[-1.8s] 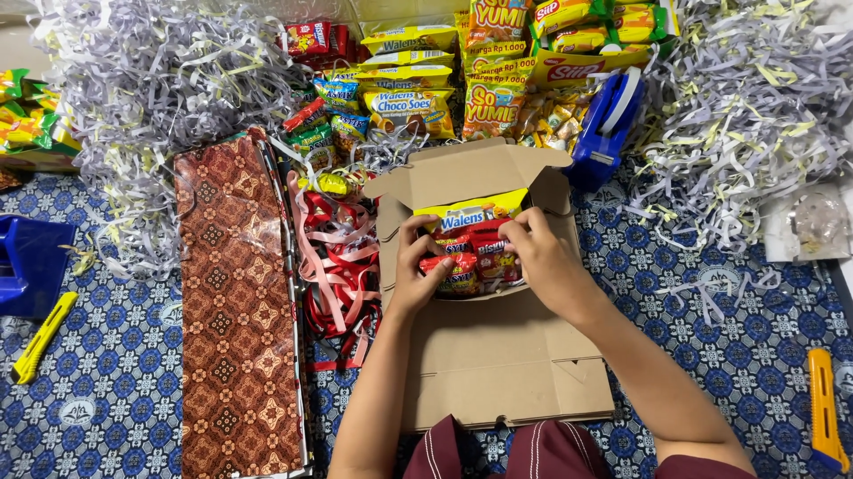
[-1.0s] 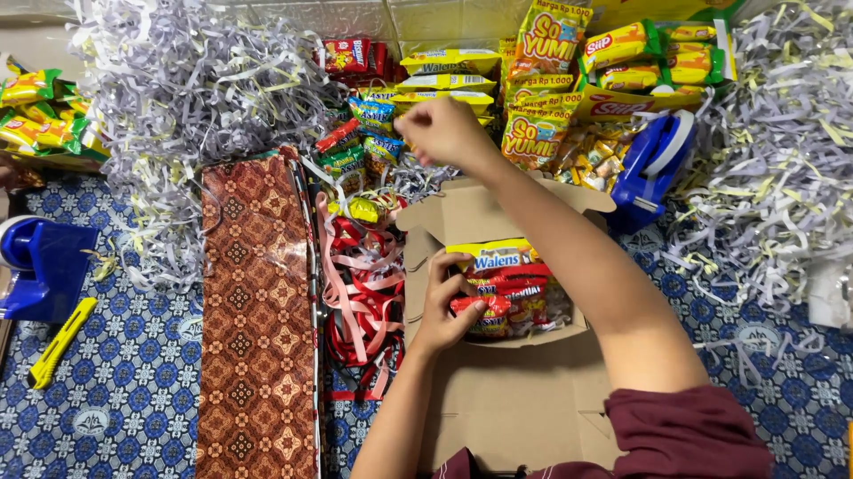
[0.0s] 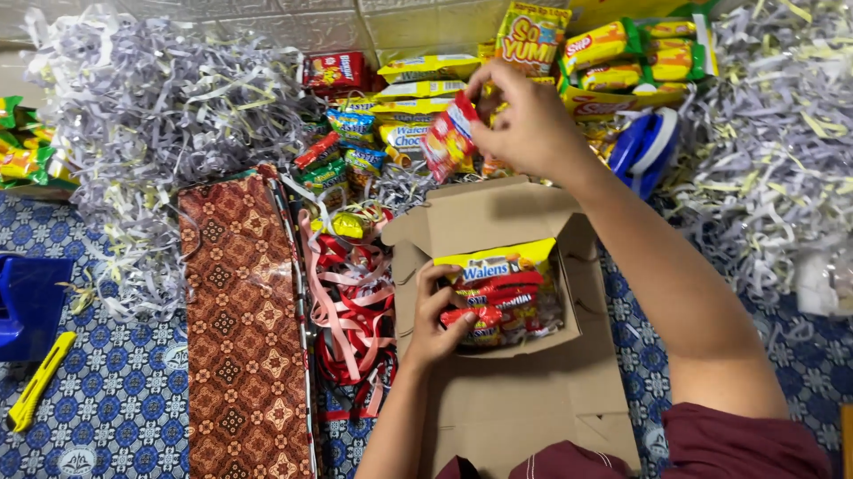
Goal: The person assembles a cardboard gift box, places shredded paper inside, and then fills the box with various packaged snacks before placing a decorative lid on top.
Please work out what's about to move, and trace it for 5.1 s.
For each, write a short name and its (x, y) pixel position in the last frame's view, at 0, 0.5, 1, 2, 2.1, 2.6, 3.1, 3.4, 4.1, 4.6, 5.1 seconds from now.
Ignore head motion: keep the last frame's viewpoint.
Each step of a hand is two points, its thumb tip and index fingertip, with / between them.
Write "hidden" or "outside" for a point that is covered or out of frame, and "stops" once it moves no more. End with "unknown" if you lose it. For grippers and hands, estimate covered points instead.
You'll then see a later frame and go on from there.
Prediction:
small cardboard gift box with floral lid: (501, 298) (481, 300) (476, 310) (479, 304) (479, 302) (474, 296) (476, 302) (477, 309) stops
red Biskuat snack packet: (450, 137) (557, 324) (517, 345) (526, 321) stops
handful of small yellow wrapped candies: hidden hidden hidden hidden hidden (539, 156) (574, 132) (596, 128) (501, 337) (501, 357) (504, 357)
left hand: (471, 313)/(462, 310) (451, 317)/(440, 314) (451, 324)/(440, 323) (449, 317)/(439, 316) (447, 314)/(439, 315) (444, 310)/(437, 309) (447, 317)/(437, 316) (447, 323)/(439, 321) (450, 324)/(439, 323) (447, 326)/(442, 322) (443, 338)/(417, 276)
right hand: (472, 125)/(471, 103) (579, 303)/(559, 268) (530, 319)/(498, 322) (567, 164)/(549, 143) (570, 167)/(539, 131) (547, 166)/(536, 143) (585, 127)/(577, 111) (584, 125)/(593, 113) (521, 382)/(507, 338) (524, 335)/(510, 342) (497, 365)/(493, 354)

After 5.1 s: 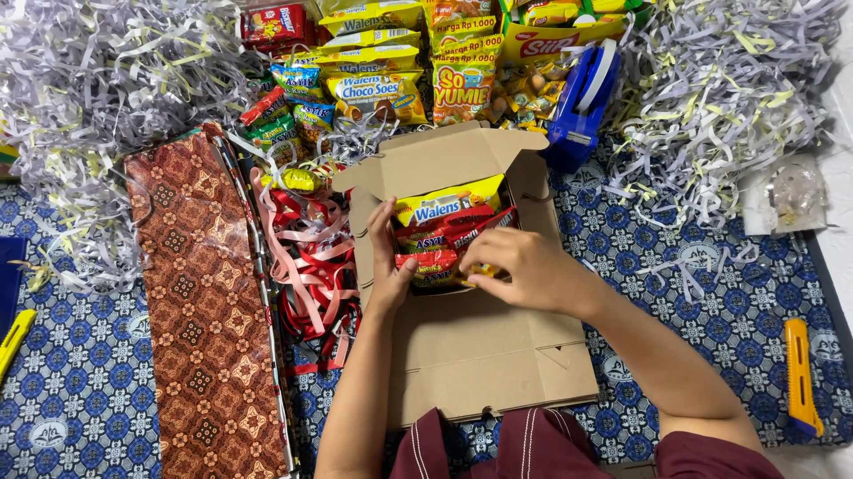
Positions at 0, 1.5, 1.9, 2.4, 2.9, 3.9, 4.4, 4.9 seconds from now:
small cardboard gift box with floral lid: (453, 236) (442, 230) (438, 228) (439, 226) (443, 222) (441, 215) (444, 214) (439, 191)
left hand: (418, 261)/(391, 205) (432, 321)/(421, 249) (428, 281)/(420, 249) (415, 278)/(435, 268) (437, 287)/(435, 256) (428, 265)/(431, 252) (451, 262)/(446, 232) (410, 222)/(419, 200)
right hand: (470, 282)/(467, 272) (501, 261)/(469, 252) (469, 266)/(459, 253) (483, 255)/(458, 253) (465, 266)/(459, 249) (450, 265)/(437, 221) (453, 269)/(445, 230) (435, 255)/(426, 210)

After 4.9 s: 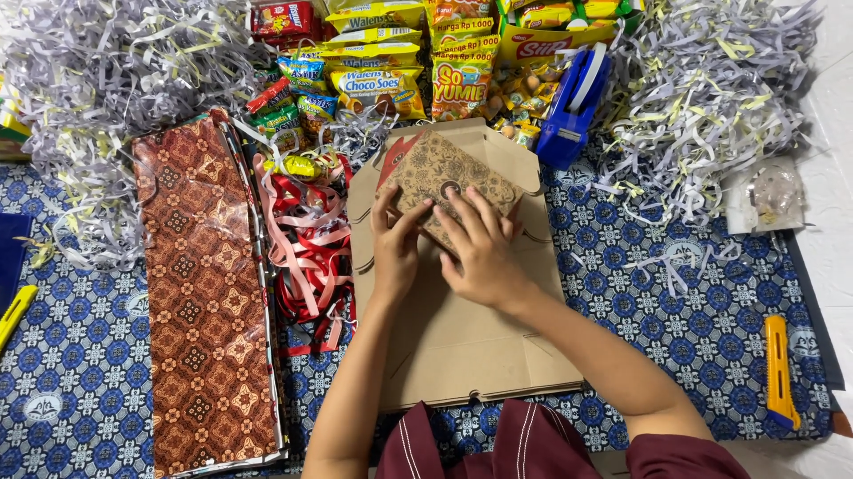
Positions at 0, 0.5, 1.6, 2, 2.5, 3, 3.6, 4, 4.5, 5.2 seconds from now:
small cardboard gift box with floral lid: (449, 193) (447, 200) (442, 197) (444, 197) (447, 197) (457, 196) (463, 197) (464, 204) (459, 200) (457, 200)
left hand: (419, 223)/(429, 202) (458, 279)/(426, 202) (461, 279)/(400, 197) (460, 276)/(398, 199) (459, 273)/(390, 202) (449, 256)/(392, 193) (446, 251)/(406, 205) (449, 253)/(421, 225) (446, 247)/(426, 221) (439, 245)/(434, 234)
right hand: (443, 255)/(437, 211) (525, 254)/(454, 233) (494, 215)/(461, 216) (498, 216)/(469, 221) (489, 234)/(462, 238) (510, 224)/(479, 233) (490, 269)/(470, 234) (497, 252)/(482, 240) (497, 249)/(489, 239) (497, 250)/(488, 236)

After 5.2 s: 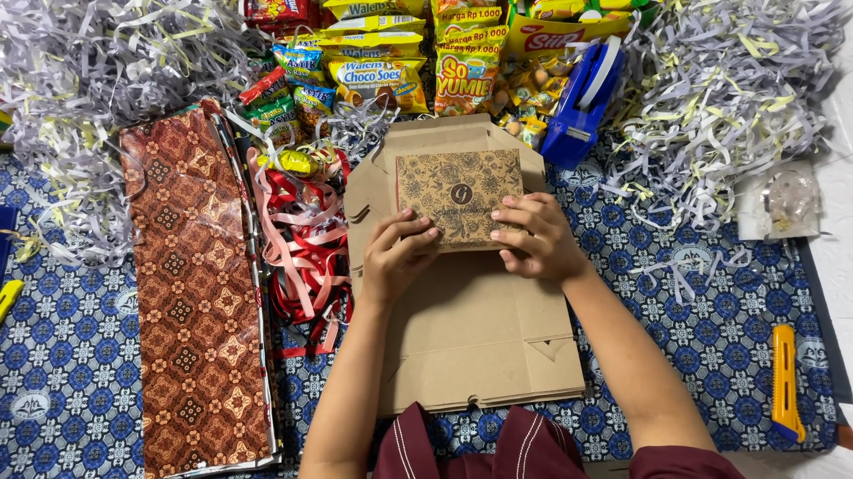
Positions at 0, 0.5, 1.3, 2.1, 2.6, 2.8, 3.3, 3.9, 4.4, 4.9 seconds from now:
small cardboard gift box with floral lid: (460, 198) (459, 198) (461, 201) (456, 197) (457, 198) (456, 198) (458, 199) (457, 198) (458, 199) (443, 190)
left hand: (440, 244)/(436, 233) (443, 244)/(442, 220) (445, 255)/(433, 217) (443, 248)/(443, 229) (449, 250)/(441, 228) (448, 249)/(442, 229) (449, 249)/(446, 228) (450, 249)/(449, 230) (432, 257)/(436, 215) (371, 227)/(388, 197)
right hand: (500, 250)/(491, 235) (522, 214)/(508, 180) (520, 206)/(489, 185) (443, 257)/(432, 198) (464, 253)/(453, 202) (465, 253)/(454, 202) (485, 216)/(483, 167) (460, 253)/(454, 206) (490, 246)/(494, 199) (500, 190)/(477, 172)

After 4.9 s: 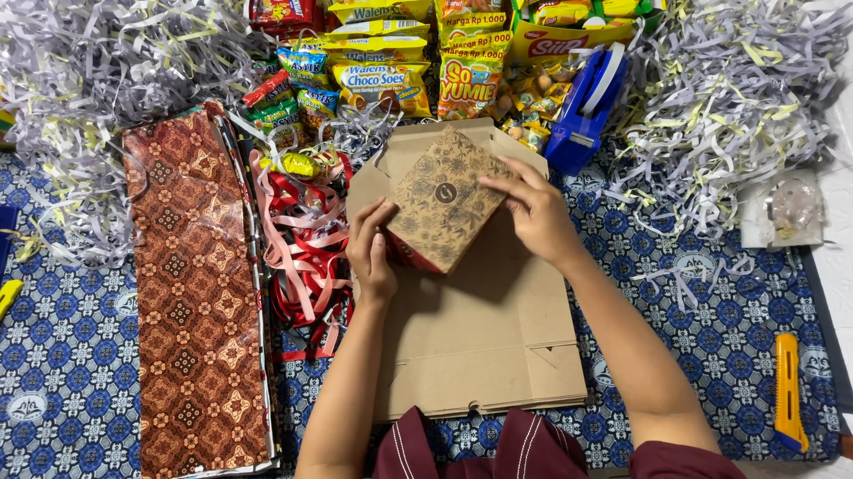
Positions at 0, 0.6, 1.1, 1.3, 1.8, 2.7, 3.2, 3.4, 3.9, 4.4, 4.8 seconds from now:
small cardboard gift box with floral lid: (446, 198) (466, 199) (465, 199) (467, 199) stops
left hand: (374, 234)/(391, 204) (443, 259)/(430, 239) (441, 256)/(430, 236) (424, 251)/(433, 235) (449, 263)/(434, 227) (443, 262)/(435, 235) (442, 262)/(435, 233) (443, 260)/(433, 232) (445, 259)/(434, 233) (463, 259)/(429, 212) (451, 256)/(430, 208)
right hand: (503, 198)/(480, 180) (543, 258)/(543, 247) (463, 296)/(486, 280) (466, 294)/(484, 275) (484, 260)/(500, 264) (489, 260)/(498, 265) (489, 256)/(497, 266) (489, 256)/(498, 268) (482, 259)/(501, 269) (490, 258)/(501, 257) (491, 253)/(499, 267)

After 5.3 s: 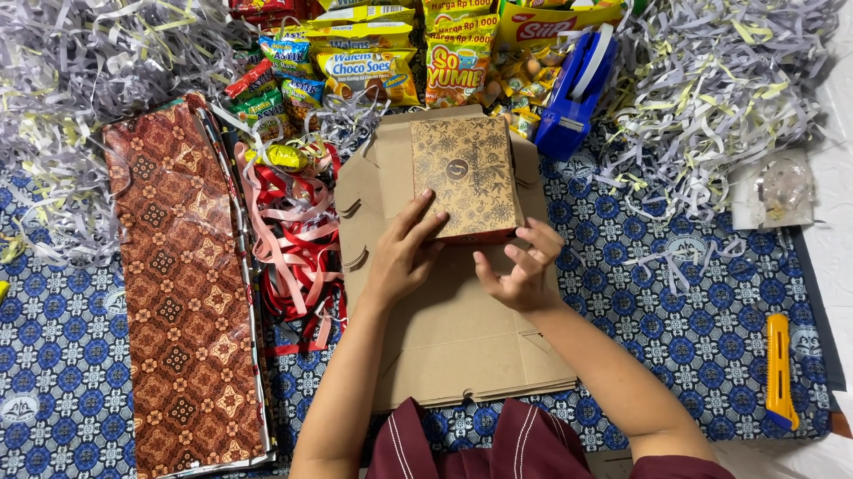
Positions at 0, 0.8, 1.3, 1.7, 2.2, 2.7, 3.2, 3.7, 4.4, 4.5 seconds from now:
small cardboard gift box with floral lid: (464, 178) (463, 179) (455, 185) (453, 185) (450, 185) stops
left hand: (443, 246)/(446, 212) (416, 222)/(426, 208) (458, 268)/(443, 219) (439, 247)/(435, 214) (443, 245)/(434, 221) (440, 242)/(435, 222) (445, 246)/(440, 223) (430, 234)/(436, 233) (427, 236)/(445, 214) (437, 254)/(447, 219)
right hand: (477, 253)/(506, 249) (472, 265)/(454, 249) (492, 223)/(483, 200) (482, 231)/(476, 213) (481, 232)/(476, 210) (481, 223)/(472, 208) (485, 229)/(475, 210) (488, 230)/(475, 218) (444, 194)/(433, 150) (447, 194)/(434, 150)

